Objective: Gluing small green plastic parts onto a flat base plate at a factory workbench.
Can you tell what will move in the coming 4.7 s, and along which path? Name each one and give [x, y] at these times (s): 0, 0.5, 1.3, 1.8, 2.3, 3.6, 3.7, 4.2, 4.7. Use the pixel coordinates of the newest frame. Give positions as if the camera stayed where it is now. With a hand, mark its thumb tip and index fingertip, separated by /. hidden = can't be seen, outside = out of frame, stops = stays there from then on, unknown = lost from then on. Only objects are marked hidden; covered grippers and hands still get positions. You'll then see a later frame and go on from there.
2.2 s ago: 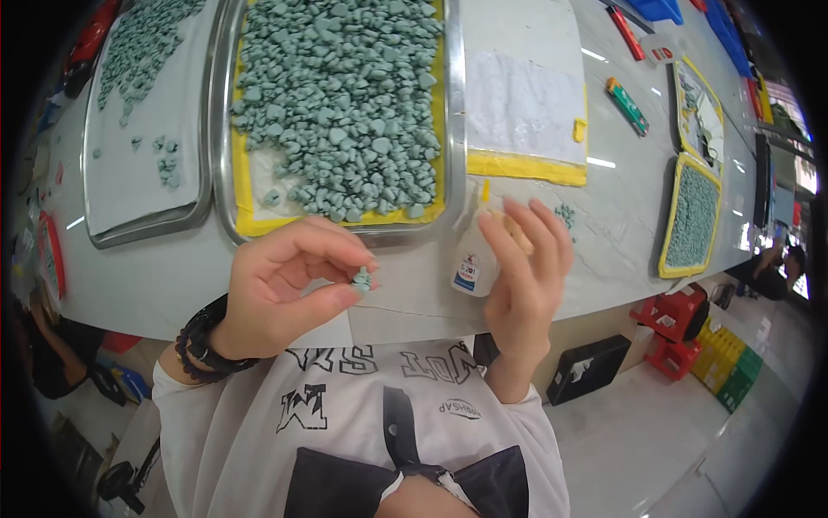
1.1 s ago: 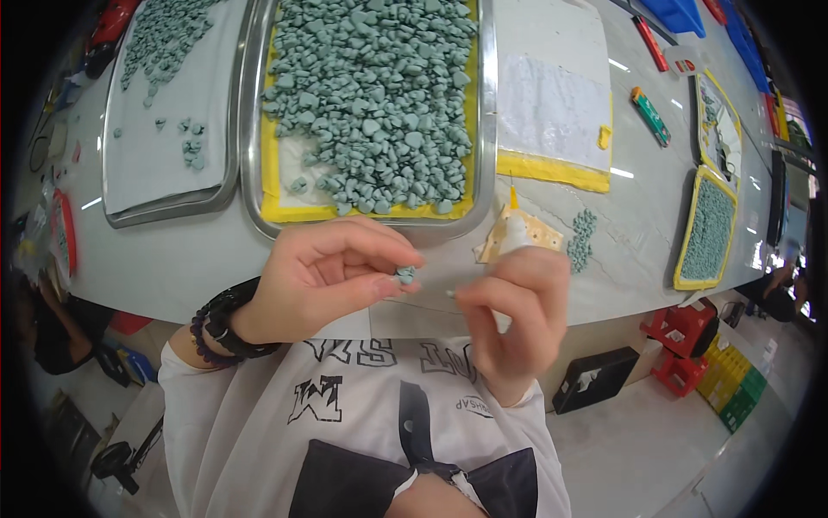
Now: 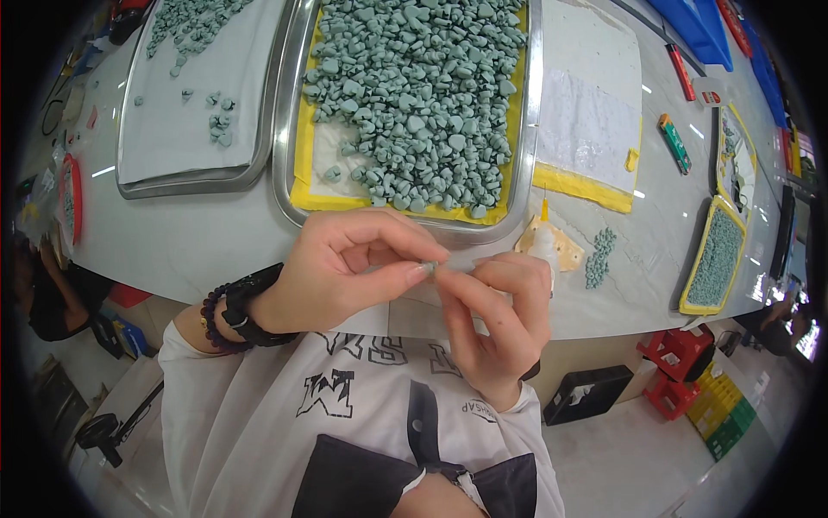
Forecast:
white glue bottle with yellow nozzle: [543, 246] [543, 246] [543, 246] [543, 246] [543, 246] [552, 407] [539, 397] [502, 391] [505, 387]
small green plastic figure: [428, 268] [433, 278] hidden hidden [243, 107] stops
small green plastic figure: [333, 174] [333, 174] [333, 174] [333, 174] [339, 172] [438, 268] [436, 273] [434, 281] [435, 283]
left hand: [412, 277]/[437, 255] [407, 281]/[433, 267] [399, 279]/[424, 268] [378, 242]/[407, 233] [319, 183]/[331, 170] [424, 288]/[447, 265] [421, 290]/[443, 265] [416, 298]/[438, 268] [414, 298]/[438, 266]
right hand: [450, 289]/[455, 280] [444, 293]/[457, 277] [435, 289]/[447, 276] [458, 293]/[465, 276] [542, 303]/[580, 255] [513, 457]/[540, 381] [511, 455]/[522, 361] [495, 449]/[467, 338] [502, 428]/[468, 330]

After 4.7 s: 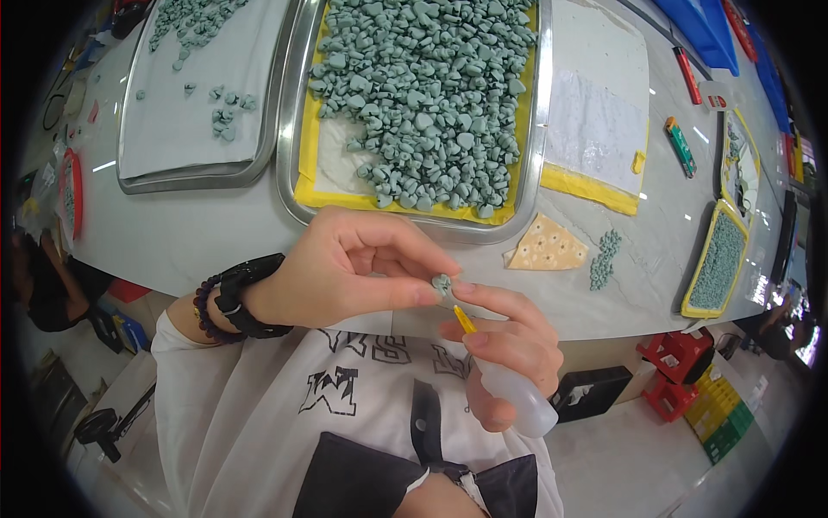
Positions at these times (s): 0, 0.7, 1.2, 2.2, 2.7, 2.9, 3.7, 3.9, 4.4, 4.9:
white glue bottle with yellow nozzle: [512, 390] [512, 390] [514, 387] [547, 256] stops
small green plastic figure: [441, 284] [441, 282] [441, 280] [430, 310] [418, 319] [425, 312] [429, 307] [437, 312] [419, 306] [404, 304]
left hand: [420, 299]/[445, 267] [419, 298]/[444, 267] [419, 298]/[440, 265] [406, 304]/[448, 281] [386, 308]/[446, 288] [391, 306]/[447, 282] [396, 309]/[429, 286] [408, 315]/[444, 292] [397, 306]/[430, 278] [383, 296]/[430, 275]
right hand: [508, 430]/[475, 332] [508, 425]/[475, 333] [506, 419]/[479, 327] [656, 351]/[662, 345] unknown

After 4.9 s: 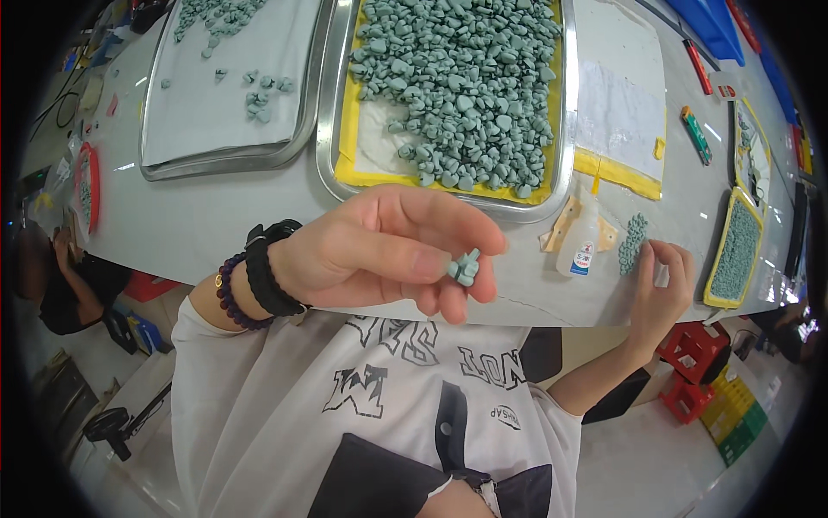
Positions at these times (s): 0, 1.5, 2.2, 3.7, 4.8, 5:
orange floral cloth scrap: [569, 227] [569, 227] [569, 227] [569, 227] [495, 319] [494, 301]
small green plastic figure: [464, 268] [486, 312] [483, 305] [471, 268] [465, 257] [471, 270]
tiny green plastic part: [646, 241] [497, 314] hidden hidden hidden hidden
left hand: [441, 261]/[484, 244] [465, 302]/[489, 296] [465, 297]/[489, 293] [453, 264]/[479, 259] [448, 259]/[472, 246] [452, 276]/[479, 258]
right hand: [651, 250]/[656, 246] [494, 329]/[518, 314] [498, 325]/[514, 311] [591, 272]/[601, 253] [522, 302]/[533, 270] [517, 292]/[537, 263]

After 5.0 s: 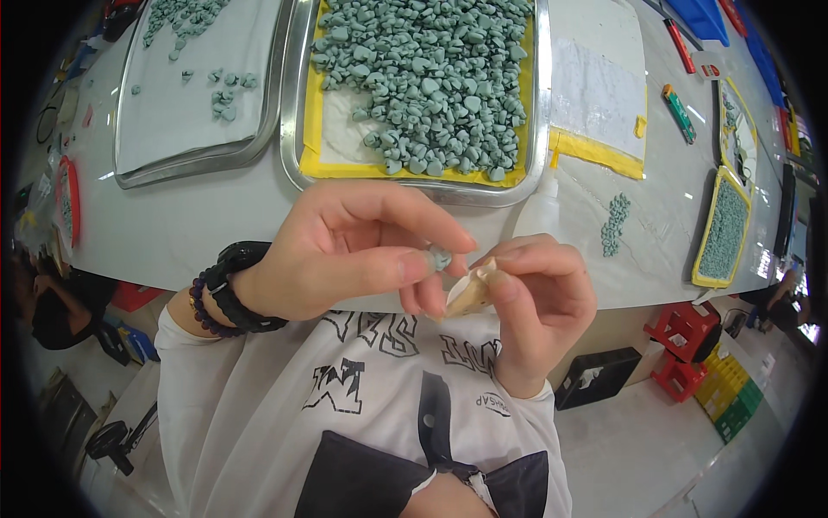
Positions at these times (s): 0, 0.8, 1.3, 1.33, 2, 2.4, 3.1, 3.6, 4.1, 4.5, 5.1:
orange floral cloth scrap: [471, 289] [448, 285] [447, 341] [453, 327] [483, 242] [433, 260] [428, 263] stops
small green plastic figure: [437, 259] [446, 257] [438, 235] [436, 232] [425, 247] [221, 124] hidden hidden hidden hidden hidden
left hand: [418, 267]/[447, 246] [411, 261]/[443, 237] [410, 233]/[451, 207] [410, 231]/[451, 207] [400, 233]/[444, 224] [202, 143]/[215, 100] [505, 370]/[529, 342] [400, 304]/[397, 307] [301, 415]/[308, 346] [284, 345]/[329, 331] [453, 324]/[435, 371]
right hand: [491, 280]/[510, 249] [466, 275]/[481, 257] [479, 335]/[480, 328] [486, 326]/[491, 316] [450, 287]/[469, 278] [446, 286]/[447, 260] [528, 383]/[526, 355] [416, 400]/[410, 303] [387, 475]/[361, 506] [402, 431]/[316, 449] [446, 360]/[435, 329]

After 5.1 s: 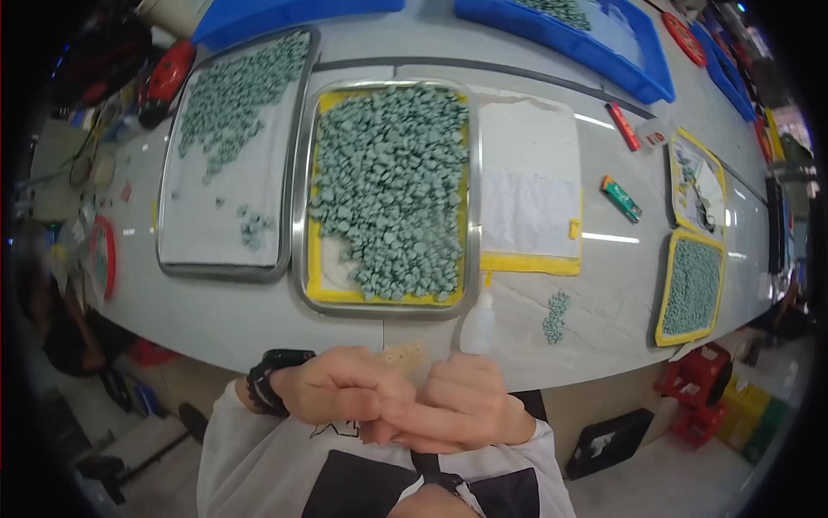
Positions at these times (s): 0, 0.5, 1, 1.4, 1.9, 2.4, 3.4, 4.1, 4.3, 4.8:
left hand: [382, 398]/[382, 425] [393, 423]/[412, 442] [385, 438]/[394, 453] [394, 451]/[387, 449] [392, 447]/[381, 443] [387, 438]/[391, 444] [396, 440]/[390, 445] [393, 439]/[385, 444] [390, 443]/[386, 445] [389, 449]/[388, 453]
right hand: [394, 422]/[374, 400] [398, 422]/[390, 426] [384, 445]/[386, 443] [384, 449]/[386, 447] [390, 438]/[393, 446] [392, 427]/[401, 437] [405, 415]/[394, 433] [401, 421]/[389, 440] [398, 428]/[386, 448] [401, 453]/[394, 474]

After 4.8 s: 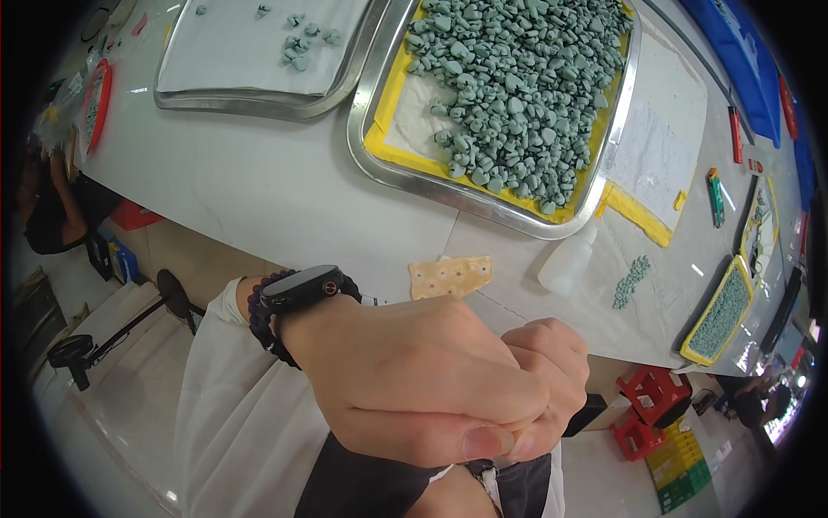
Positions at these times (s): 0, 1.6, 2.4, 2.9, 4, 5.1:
left hand: [490, 439]/[466, 433] [504, 449]/[454, 443] [508, 452]/[457, 443] [509, 453]/[459, 444] [498, 426]/[464, 421] unknown
right hand: [463, 421]/[479, 473] [467, 410]/[496, 452] unknown

